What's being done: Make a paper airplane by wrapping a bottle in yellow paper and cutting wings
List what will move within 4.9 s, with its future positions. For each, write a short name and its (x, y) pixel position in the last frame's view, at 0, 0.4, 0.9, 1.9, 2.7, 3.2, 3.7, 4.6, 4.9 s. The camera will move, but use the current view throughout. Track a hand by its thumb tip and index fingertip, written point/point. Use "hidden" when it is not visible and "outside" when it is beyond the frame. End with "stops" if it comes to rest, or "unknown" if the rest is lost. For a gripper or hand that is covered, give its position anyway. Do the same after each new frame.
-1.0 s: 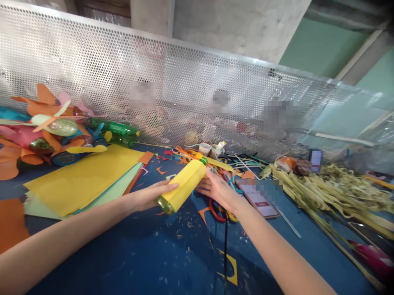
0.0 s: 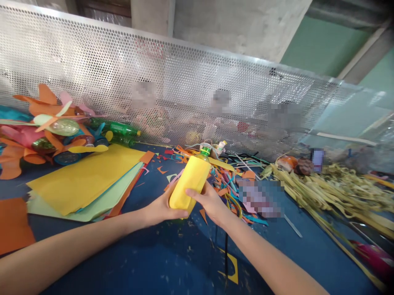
left hand: (190, 215)/(183, 177) (187, 226)/(180, 174) (188, 224)/(181, 177) (187, 225)/(181, 178) (186, 209)/(179, 176) (189, 212)/(189, 185) (186, 209)/(183, 178) (183, 204)/(180, 176) (175, 189)/(187, 184)
right hand: (187, 190)/(189, 179) (190, 186)/(188, 180) (191, 184)/(188, 181) (191, 188)/(188, 183) (184, 197)/(189, 179) (204, 175)/(198, 171) (210, 173)/(202, 168) (186, 198)/(190, 181) (201, 178)/(192, 177)

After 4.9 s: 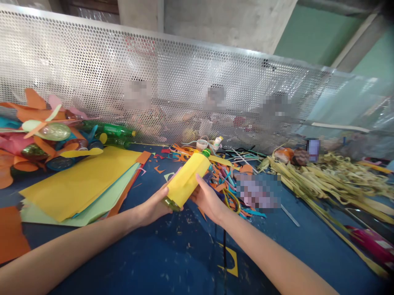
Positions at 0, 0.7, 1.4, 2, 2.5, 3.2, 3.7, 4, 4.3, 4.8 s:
green bottle wrapped in yellow paper: (188, 179) (189, 182) (163, 163) stops
yellow paper strip: hidden hidden (195, 158) (194, 155) (184, 167) (160, 207) (164, 219) (164, 218) (171, 223) (161, 222)
left hand: (170, 187)/(183, 182) (178, 191)/(180, 178) (153, 172)/(154, 156) (179, 201)/(185, 196) (165, 174)/(176, 184) (171, 186)/(166, 165) (172, 187)/(174, 171) (171, 187)/(174, 171) (172, 190)/(176, 173) (170, 188)/(173, 175)
right hand: (196, 175)/(187, 174) (195, 174)/(192, 172) (207, 169)/(207, 171) (207, 170)/(194, 160) (185, 181)/(182, 183) (170, 233)/(163, 230) (163, 251)/(163, 238) (165, 247)/(162, 230) (179, 213)/(181, 220) (186, 204)/(182, 198)

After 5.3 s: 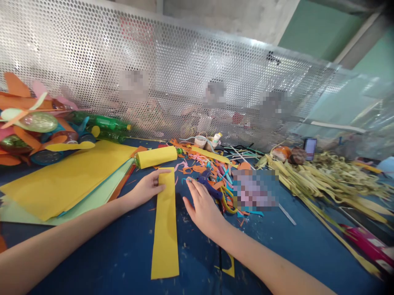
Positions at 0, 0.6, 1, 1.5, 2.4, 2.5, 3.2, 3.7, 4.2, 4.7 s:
yellow paper strip: (165, 221) (169, 217) (172, 212) (189, 158) (188, 161) stops
yellow paper strip: (211, 155) (211, 155) (211, 155) (211, 155) (203, 135) (195, 131) (170, 210) (174, 202) (157, 227) (170, 228)
left hand: (167, 187)/(171, 173) (168, 185)/(171, 172) (168, 182)/(167, 164) (169, 182)/(172, 174) (168, 183)/(171, 180) (167, 178)/(170, 179) (165, 178)/(166, 165) (157, 174)/(166, 173) (179, 204)/(179, 188) (178, 202)/(177, 198)
right hand: (185, 197)/(184, 181) (191, 171)/(186, 164) (175, 178)/(175, 163) (197, 144)/(195, 137) (214, 137)/(209, 135) (212, 136)/(208, 131) (176, 190)/(170, 180) (196, 201)/(191, 203) (184, 193)/(176, 190) (191, 183)/(187, 175)

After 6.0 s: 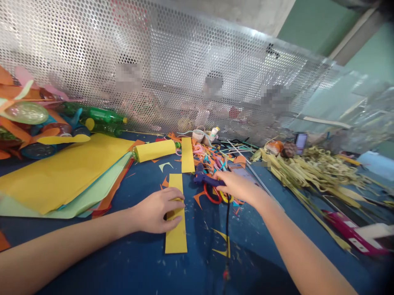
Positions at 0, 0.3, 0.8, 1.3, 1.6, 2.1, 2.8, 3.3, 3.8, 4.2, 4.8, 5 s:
white pen: hidden hidden hidden hidden hidden hidden hidden hidden hidden (201, 140) (190, 158) (185, 175)
left hand: (178, 217)/(186, 210) (179, 217)/(186, 211) (180, 218)/(187, 211) (181, 218)/(187, 212) (182, 218)/(189, 209) (184, 216)/(190, 209) (183, 216)/(188, 209) (183, 216)/(189, 208) (183, 217)/(188, 207) (182, 220)/(188, 208) (168, 181)/(177, 182) (171, 181)/(176, 192)
right hand: (219, 187)/(215, 182) (224, 188)/(218, 181) (230, 168)/(227, 170) (223, 169)/(225, 174) (223, 165)/(223, 164) (213, 155)/(209, 151) (203, 149)/(203, 146) (194, 147)/(195, 144) (191, 138)/(192, 135) (208, 129)/(208, 129) (203, 146)/(204, 147) (195, 166)/(196, 167)

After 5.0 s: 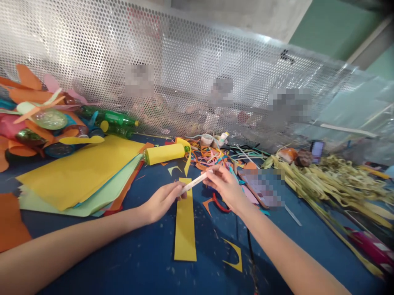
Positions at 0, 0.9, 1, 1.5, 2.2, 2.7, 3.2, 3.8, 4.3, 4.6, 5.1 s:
yellow paper strip: (185, 220) (185, 220) (185, 220) (185, 220) (186, 218) (186, 217) (191, 238) stops
white pen: (197, 181) (201, 202) (201, 202) (202, 204) (208, 193) (207, 193) (204, 196) (198, 200) stops
left hand: (183, 186)/(186, 198) (189, 206)/(188, 203) (188, 205)/(189, 203) (189, 205)/(185, 210) (186, 253)/(192, 230) (190, 263)/(189, 232) outside/(208, 260) (199, 277)/(198, 233) (201, 273)/(193, 225) (201, 274)/(194, 225) (201, 271)/(195, 223)
right hand: (207, 173)/(208, 174) (191, 197)/(195, 201) (193, 193)/(195, 202) (190, 198)/(198, 202) (205, 186)/(202, 190) (203, 186)/(201, 190) (198, 189)/(196, 191) (190, 193)/(198, 199) stops

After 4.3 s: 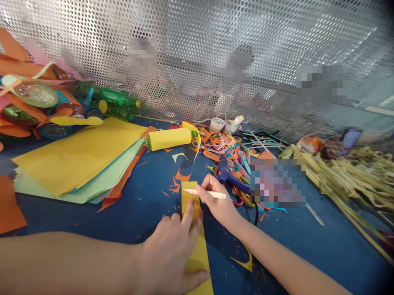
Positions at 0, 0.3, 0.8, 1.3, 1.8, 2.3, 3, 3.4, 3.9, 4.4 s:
white pen: (206, 193) (205, 194) (205, 194) (205, 195) (204, 193) (208, 194) (214, 197) (216, 198) stops
left hand: (207, 277)/(199, 220) (208, 278)/(200, 219) (207, 274)/(201, 218) (207, 276)/(200, 219) (207, 275)/(200, 218) (207, 273)/(201, 216) (205, 275)/(201, 212) (204, 272)/(198, 213) stops
right hand: (197, 184)/(205, 192) (197, 185)/(206, 193) (195, 186)/(205, 194) (196, 187)/(205, 194) (194, 186)/(202, 192) (199, 185)/(207, 193) (205, 189)/(213, 196) (206, 189)/(215, 197) (204, 184)/(213, 193) (204, 187)/(214, 195)

